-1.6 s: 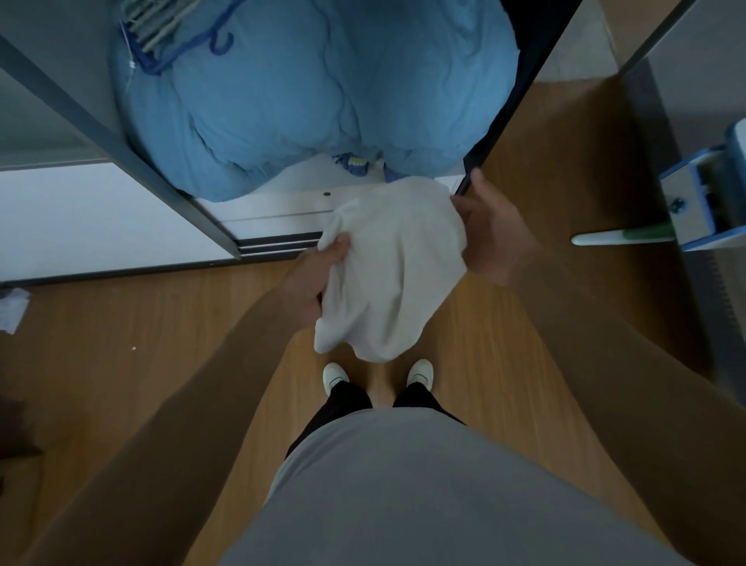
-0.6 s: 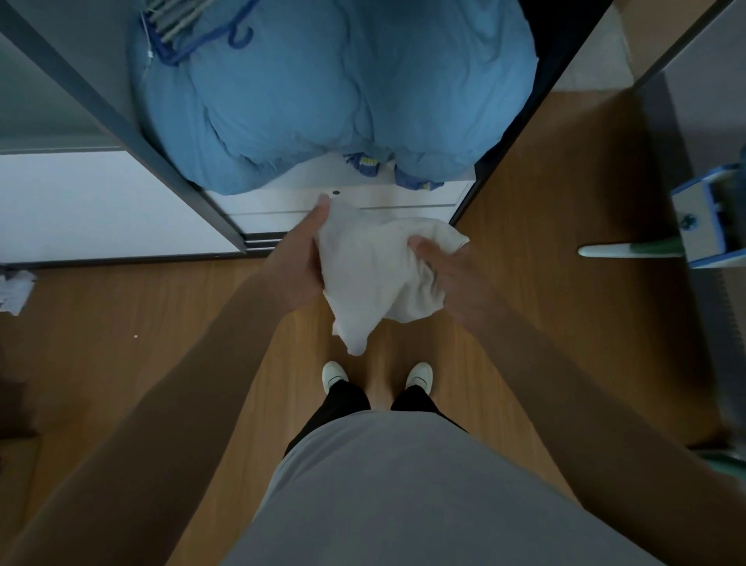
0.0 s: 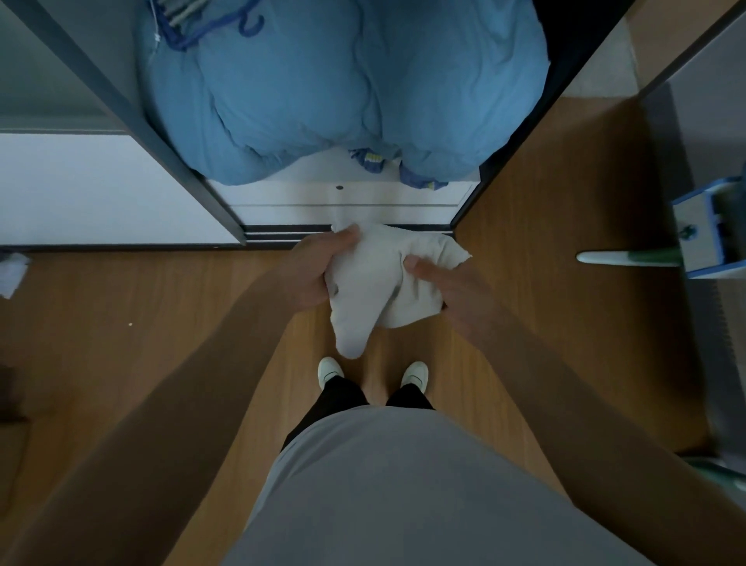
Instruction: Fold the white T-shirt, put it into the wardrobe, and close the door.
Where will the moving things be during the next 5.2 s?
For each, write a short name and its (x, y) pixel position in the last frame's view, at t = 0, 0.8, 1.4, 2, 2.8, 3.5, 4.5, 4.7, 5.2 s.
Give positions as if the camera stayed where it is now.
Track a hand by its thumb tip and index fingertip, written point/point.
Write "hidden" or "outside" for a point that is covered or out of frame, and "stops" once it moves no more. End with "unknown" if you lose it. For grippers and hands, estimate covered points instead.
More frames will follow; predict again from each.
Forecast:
white T-shirt: (382, 278) (372, 281) (400, 295) (372, 269) (387, 284) (325, 267) outside outside outside
left hand: (360, 230)/(369, 238) (339, 242)/(357, 237) (363, 296)/(362, 237) (353, 230)/(352, 233) (341, 250)/(348, 249) (297, 234)/(282, 186) outside outside outside
right hand: (406, 261)/(406, 250) (402, 258)/(416, 216) (419, 262)/(418, 273) (434, 266)/(440, 272) (430, 239)/(427, 242) (386, 249)/(392, 257) outside outside outside

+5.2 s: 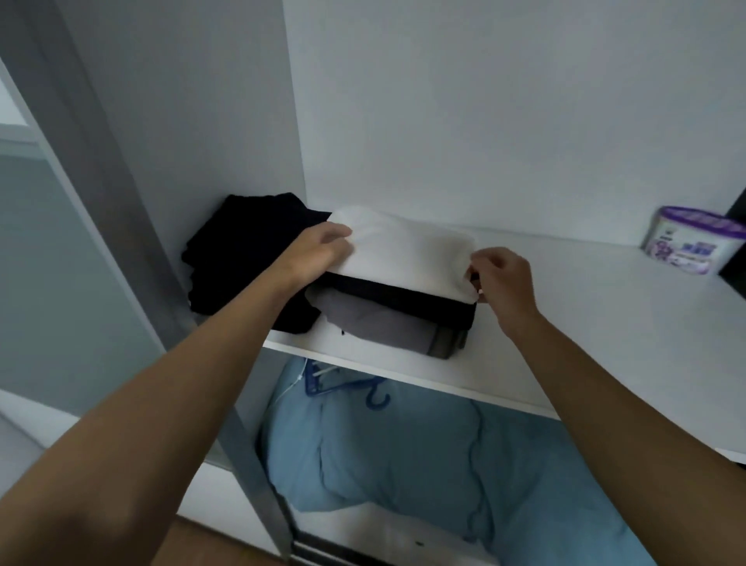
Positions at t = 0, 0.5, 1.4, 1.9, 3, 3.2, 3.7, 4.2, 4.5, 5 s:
white T-shirt: (403, 252) (394, 253) (423, 212) (422, 207) (416, 206) (416, 206) (416, 206) (416, 206) hidden hidden
pile of black clothes: (247, 257) (243, 252) (304, 222) (313, 210) (288, 214) (288, 214) (288, 214) hidden hidden hidden
stack of folded black and grey clothes: (394, 315) (375, 309) (403, 249) (408, 245) (427, 247) (427, 247) (427, 247) (427, 247) hidden hidden
sliding wardrobe door with frosted glass panel: hidden hidden hidden hidden hidden hidden (191, 295) (226, 303) (273, 315) (416, 359)
left hand: (348, 247)/(353, 239) (317, 235)/(322, 221) (334, 221)/(331, 206) (336, 225)/(333, 204) (143, 285)/(144, 299) (134, 287)/(143, 302) (160, 296)/(148, 317) (329, 302)/(315, 286) (451, 329)/(433, 337) (580, 298)/(658, 267)
right hand: (473, 262)/(466, 265) (476, 265)/(484, 251) (402, 206)/(411, 200) (406, 212)/(415, 200) (128, 190)/(135, 215) (132, 198)/(137, 217) (173, 207)/(158, 226) (333, 232)/(297, 252) (496, 252)/(443, 273) outside

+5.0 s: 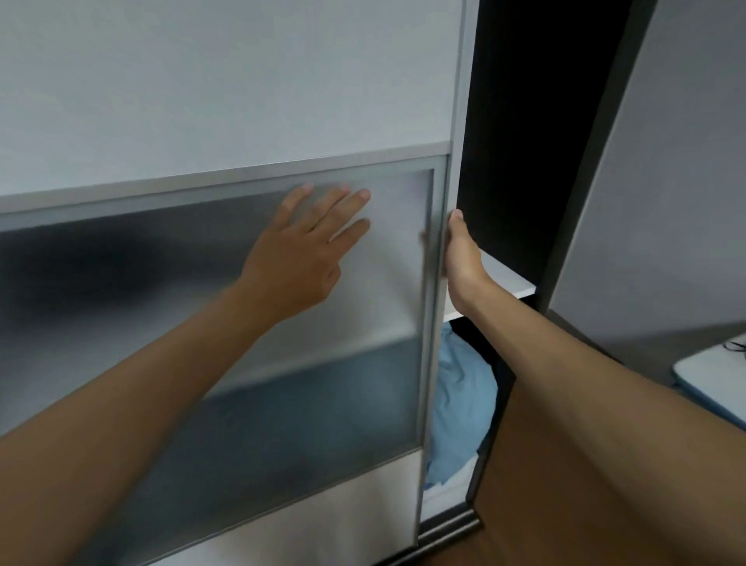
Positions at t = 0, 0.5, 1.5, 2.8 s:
sliding wardrobe door with frosted glass panel: (239, 344) (319, 319) (417, 293) (327, 357)
left hand: (327, 252)/(357, 218) (403, 239)/(438, 200) (482, 243)/(514, 207) (373, 374)/(385, 340)
right hand: (450, 213)/(425, 226) (518, 225)/(516, 234) (589, 220)/(573, 231) (474, 318)/(460, 308)

